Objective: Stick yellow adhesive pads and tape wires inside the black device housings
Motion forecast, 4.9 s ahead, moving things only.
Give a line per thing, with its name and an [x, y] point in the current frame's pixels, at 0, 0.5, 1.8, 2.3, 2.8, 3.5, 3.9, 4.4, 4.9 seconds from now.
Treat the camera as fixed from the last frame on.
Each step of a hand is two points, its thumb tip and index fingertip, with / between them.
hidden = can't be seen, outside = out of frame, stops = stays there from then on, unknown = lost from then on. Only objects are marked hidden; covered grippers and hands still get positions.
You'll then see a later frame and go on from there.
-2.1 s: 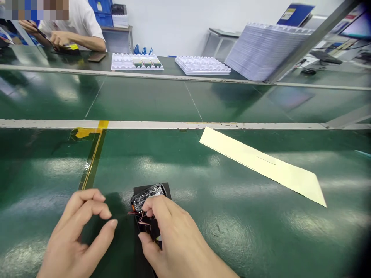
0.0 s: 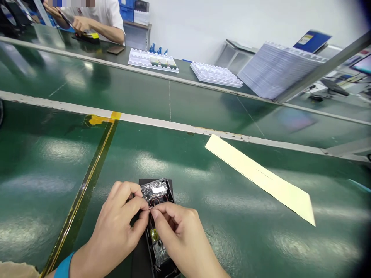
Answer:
black device housing with circuit board: [159, 229] [156, 229] [158, 227] [158, 226] [158, 227] [156, 225] [152, 220] stops
left hand: [142, 204]/[146, 210] [134, 212]/[146, 214] [131, 208]/[139, 203] [135, 204]/[144, 207] [138, 202]/[145, 208] [136, 213]/[141, 206] [131, 202]/[134, 176] [132, 201]/[137, 175] [132, 202]/[134, 175]
right hand: [155, 212]/[153, 231] [152, 211]/[151, 222] [151, 210]/[144, 216] [150, 205]/[149, 212] [154, 197]/[150, 199] [150, 200]/[152, 208] [147, 199]/[147, 205] [146, 189]/[145, 192] [142, 187]/[135, 174]

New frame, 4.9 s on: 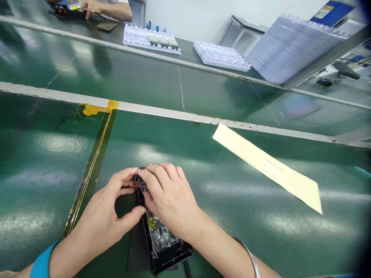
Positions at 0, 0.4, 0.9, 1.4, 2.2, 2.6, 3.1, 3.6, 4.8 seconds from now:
black device housing with circuit board: [161, 221] [161, 223] [159, 228] [163, 221] [174, 232] [174, 233] [175, 233] [175, 235] [163, 231]
black foam mat: [138, 244] [138, 244] [138, 244] [166, 182] [168, 193] [167, 192] [167, 192] [167, 192] [154, 203]
left hand: [139, 201]/[139, 172] [139, 206]/[136, 189] [137, 206]/[135, 195] [144, 220]/[133, 195] [138, 235]/[133, 211] [137, 237]/[134, 214] [138, 236]/[135, 214] [138, 236]/[135, 217] [140, 251]/[148, 256]
right hand: [148, 185]/[140, 171] [148, 188]/[142, 179] [146, 190]/[139, 181] [159, 239]/[157, 213] [160, 261]/[161, 236] [158, 270]/[160, 243] [165, 265]/[167, 255] [152, 275]/[160, 265] [172, 268]/[160, 260]

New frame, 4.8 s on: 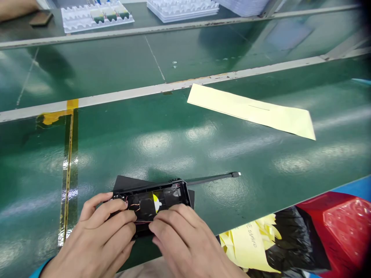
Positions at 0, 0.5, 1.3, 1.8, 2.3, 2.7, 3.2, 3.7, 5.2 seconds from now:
left hand: [129, 229]/[137, 230] [122, 231]/[137, 220] [128, 240]/[140, 211] [120, 228]/[139, 205] [122, 225]/[132, 215] [131, 224]/[133, 214] [126, 227]/[130, 222] [129, 223]/[132, 218] unknown
right hand: [159, 233]/[148, 230] [156, 231]/[140, 220] [153, 231]/[140, 205] [154, 229]/[141, 202] [149, 223]/[137, 222] [150, 224]/[139, 219] [151, 227]/[137, 221] [155, 228]/[140, 222] outside

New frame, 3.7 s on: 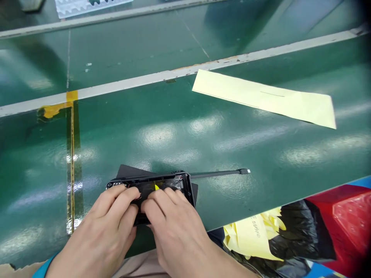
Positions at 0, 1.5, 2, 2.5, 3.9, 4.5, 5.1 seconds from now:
black device housing with circuit board: [150, 198] hidden hidden [147, 189] [140, 197] stops
right hand: [160, 219]/[144, 213] outside outside unknown

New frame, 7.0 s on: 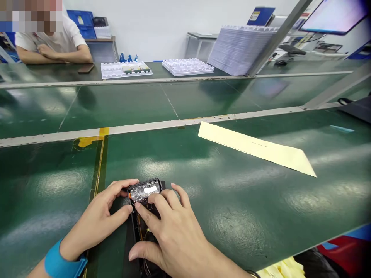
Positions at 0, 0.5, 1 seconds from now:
right hand: [125, 251]/[137, 202] [122, 248]/[137, 201] [114, 254]/[134, 208]

